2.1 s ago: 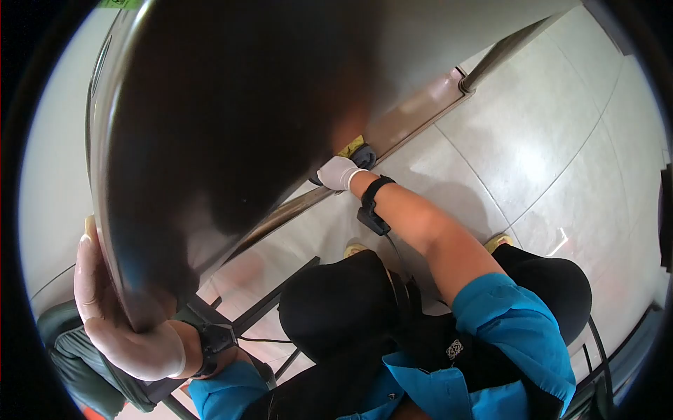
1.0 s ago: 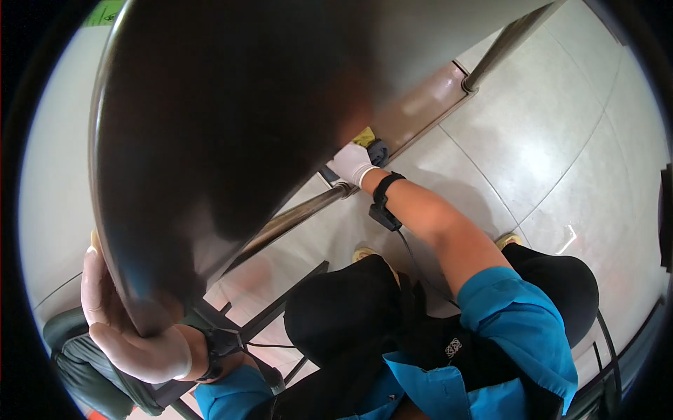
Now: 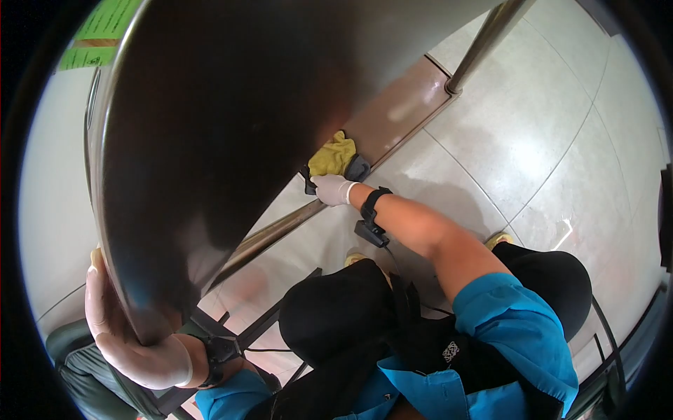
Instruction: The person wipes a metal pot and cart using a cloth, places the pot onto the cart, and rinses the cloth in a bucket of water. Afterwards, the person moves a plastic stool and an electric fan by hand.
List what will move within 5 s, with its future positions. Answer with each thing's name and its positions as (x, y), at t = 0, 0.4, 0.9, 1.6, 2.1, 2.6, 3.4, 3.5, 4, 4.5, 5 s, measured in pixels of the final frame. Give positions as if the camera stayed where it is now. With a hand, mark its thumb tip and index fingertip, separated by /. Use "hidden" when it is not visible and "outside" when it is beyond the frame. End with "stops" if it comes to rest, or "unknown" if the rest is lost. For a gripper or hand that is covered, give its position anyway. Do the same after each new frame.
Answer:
yellow and grey cloth: (336, 161) (333, 154) (333, 151) (344, 155) (357, 134) (381, 123) (408, 67) (408, 66) (409, 70) (395, 98) (378, 183)
brown metal cart: (263, 131) (261, 133) (257, 136) (258, 140) (255, 134) (264, 118) (280, 103) (276, 101) (282, 99) (298, 102) (322, 66)
left hand: (97, 333)/(93, 257) (95, 325)/(94, 250) (95, 329)/(93, 251) (92, 340)/(87, 253) (91, 338)/(87, 253) (91, 341)/(83, 258) (93, 341)/(87, 263) (93, 342)/(85, 261) (92, 343)/(84, 256) (101, 342)/(88, 254) (148, 324)/(131, 211)
right hand: (320, 188)/(314, 182) (325, 191)/(325, 189) (319, 184)/(307, 175) (339, 189)/(332, 186) (378, 161)/(370, 159) (370, 175)/(363, 169) (430, 81)/(434, 70) (430, 84)/(432, 72) (429, 80)/(430, 74) (375, 149)/(376, 146) (351, 219)/(342, 170)

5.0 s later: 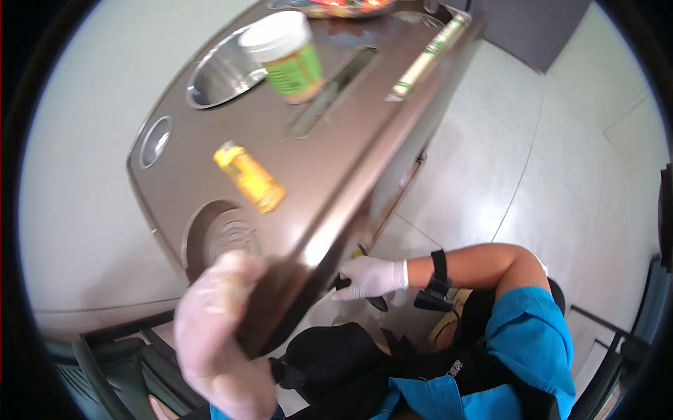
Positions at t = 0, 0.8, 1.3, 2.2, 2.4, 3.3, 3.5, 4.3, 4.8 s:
yellow and grey cloth: (357, 262) (387, 261) (361, 264) (330, 223) (337, 199) (338, 194) (349, 185) (324, 202) (320, 201)
brown metal cart: (305, 163) (305, 163) (307, 171) (309, 176) (307, 178) (311, 177) (309, 174) (313, 174) (318, 178)
yellow tissue pack: (294, 210) (294, 210) (294, 210) (341, 174) (350, 144) (363, 123) stops
left hand: (220, 361)/(217, 280) (196, 229)/(172, 210) (242, 217)/(263, 196) (248, 221)/(264, 200) (247, 222)/(262, 202) (246, 222)/(263, 199) (248, 222)/(264, 199) (247, 222)/(261, 194) (244, 223)/(266, 203)
right hand: (337, 296)/(325, 254) (396, 247)/(395, 230) (378, 222)/(370, 228) (319, 189)/(320, 182) (336, 154)/(348, 144) (334, 204)/(342, 202) (371, 168)/(367, 166) (308, 233)/(309, 222) (317, 232)/(314, 227)

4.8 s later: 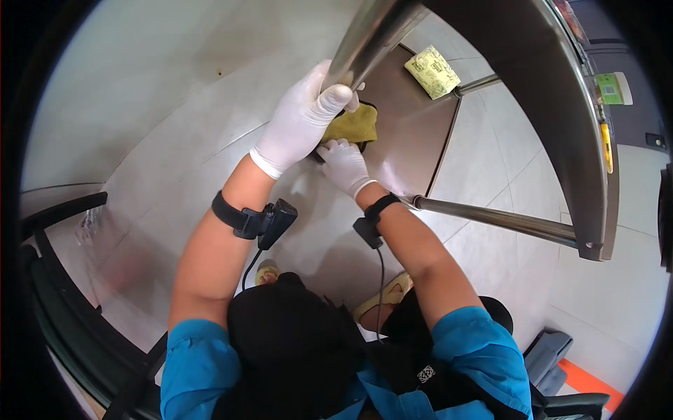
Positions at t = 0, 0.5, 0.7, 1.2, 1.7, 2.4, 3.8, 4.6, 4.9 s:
yellow and grey cloth: (352, 126) (350, 130) (376, 145) (399, 144) (378, 152) (363, 161) (313, 252) (225, 172) (225, 173)
brown metal cart: (489, 115) (486, 118) (484, 119) (479, 140) (447, 144) (447, 144) (447, 144) (469, 155) (493, 166)
left hand: (348, 86)/(359, 82) (348, 88)/(353, 83) (343, 84)/(356, 82) (386, 202)/(378, 137) (288, 162)/(310, 155) (282, 170)/(298, 170) (311, 236)/(329, 241) (200, 162)/(215, 147) (204, 162)/(219, 145)
right hand: (328, 162)/(324, 153) (332, 164)/(328, 153) (381, 183)/(378, 174) (400, 153)/(394, 142) (340, 155)/(340, 144) (343, 189)/(331, 189) (337, 237)/(320, 231) (358, 258)/(361, 238) (429, 261)/(430, 253)

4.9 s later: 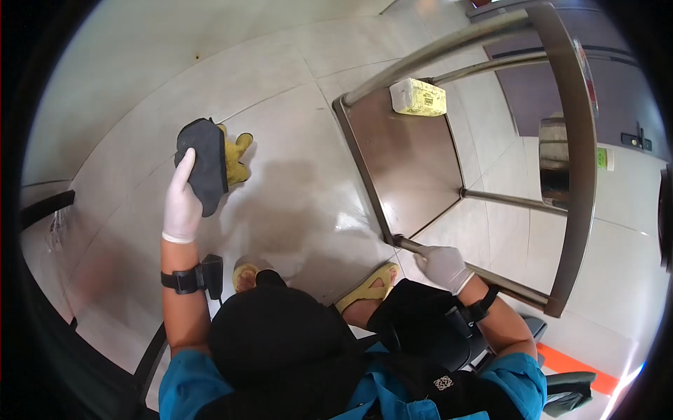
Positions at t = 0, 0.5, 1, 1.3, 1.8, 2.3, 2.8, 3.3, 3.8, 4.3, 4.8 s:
yellow and grey cloth: (210, 163) (292, 168) (398, 155) (475, 164) (410, 178) (391, 144) (394, 142) (394, 142) (424, 178) (388, 132) (412, 201)
left hand: (188, 150)/(204, 132) (294, 180)/(307, 172) (259, 193)/(275, 196) (265, 250)/(260, 269) (260, 251)/(259, 269) (260, 248)/(262, 268) stops
right hand: (416, 254)/(417, 247) (288, 216)/(299, 173) (467, 142)/(458, 133) (502, 171)/(499, 167) (375, 174)/(380, 169) (351, 131)/(358, 122) (359, 134)/(359, 123) (358, 132)/(358, 121) (416, 185)/(417, 179) (359, 139)/(357, 128) (399, 211)/(397, 208)

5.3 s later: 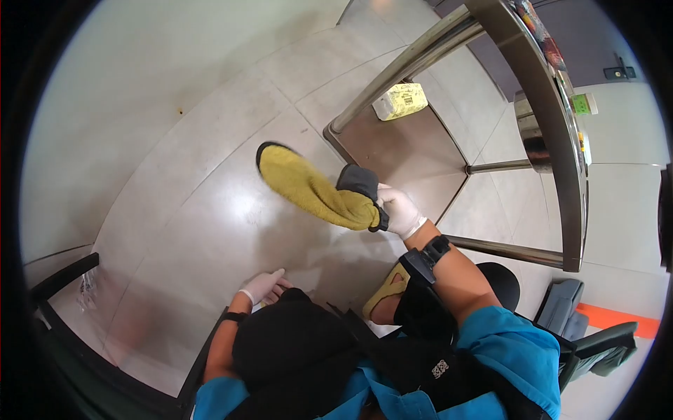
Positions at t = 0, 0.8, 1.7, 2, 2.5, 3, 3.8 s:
yellow and grey cloth: (324, 193) (400, 224) (446, 219) (453, 233) (453, 343) (651, 304) outside
left hand: (282, 268)/(289, 286) (279, 268)/(291, 284) (238, 267)/(252, 278) (231, 273)/(242, 282) (301, 388)/(289, 376) (627, 197)/(596, 201) (621, 288)/(607, 285)
right hand: (376, 201)/(359, 187) (442, 228)/(419, 212) (458, 221)/(437, 214) (461, 229)/(443, 220) (465, 338)/(452, 334) (649, 307)/(652, 297) outside

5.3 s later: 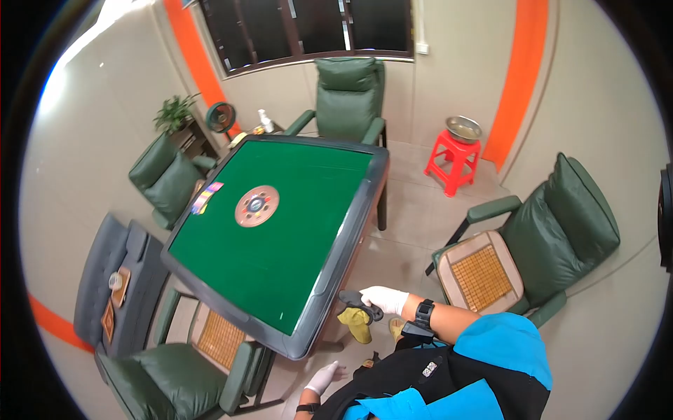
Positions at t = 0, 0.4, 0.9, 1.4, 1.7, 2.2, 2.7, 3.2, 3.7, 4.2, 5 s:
yellow and grey cloth: (357, 314) (409, 250) (423, 198) (411, 158) (414, 147) (443, 127) (469, 112) (464, 127) (463, 126) (466, 114) (463, 121)
left hand: (336, 360)/(345, 366) (377, 290)/(382, 297) (386, 207)/(390, 214) (382, 160)/(388, 167) (391, 155)/(395, 163) (424, 114)/(428, 123) (438, 106)/(442, 113) (443, 107)/(446, 115) (458, 122)/(460, 128) (458, 123)/(463, 126) (461, 129)/(463, 132)
right hand: (365, 302)/(358, 301) (419, 240)/(410, 236) (431, 189)/(422, 184) (419, 151)/(411, 148) (421, 138)/(414, 135) (450, 123)/(447, 121) (474, 111)/(471, 109) (479, 127)/(478, 131) (462, 135)/(463, 134) (462, 118)/(463, 122) (465, 124)/(465, 128)

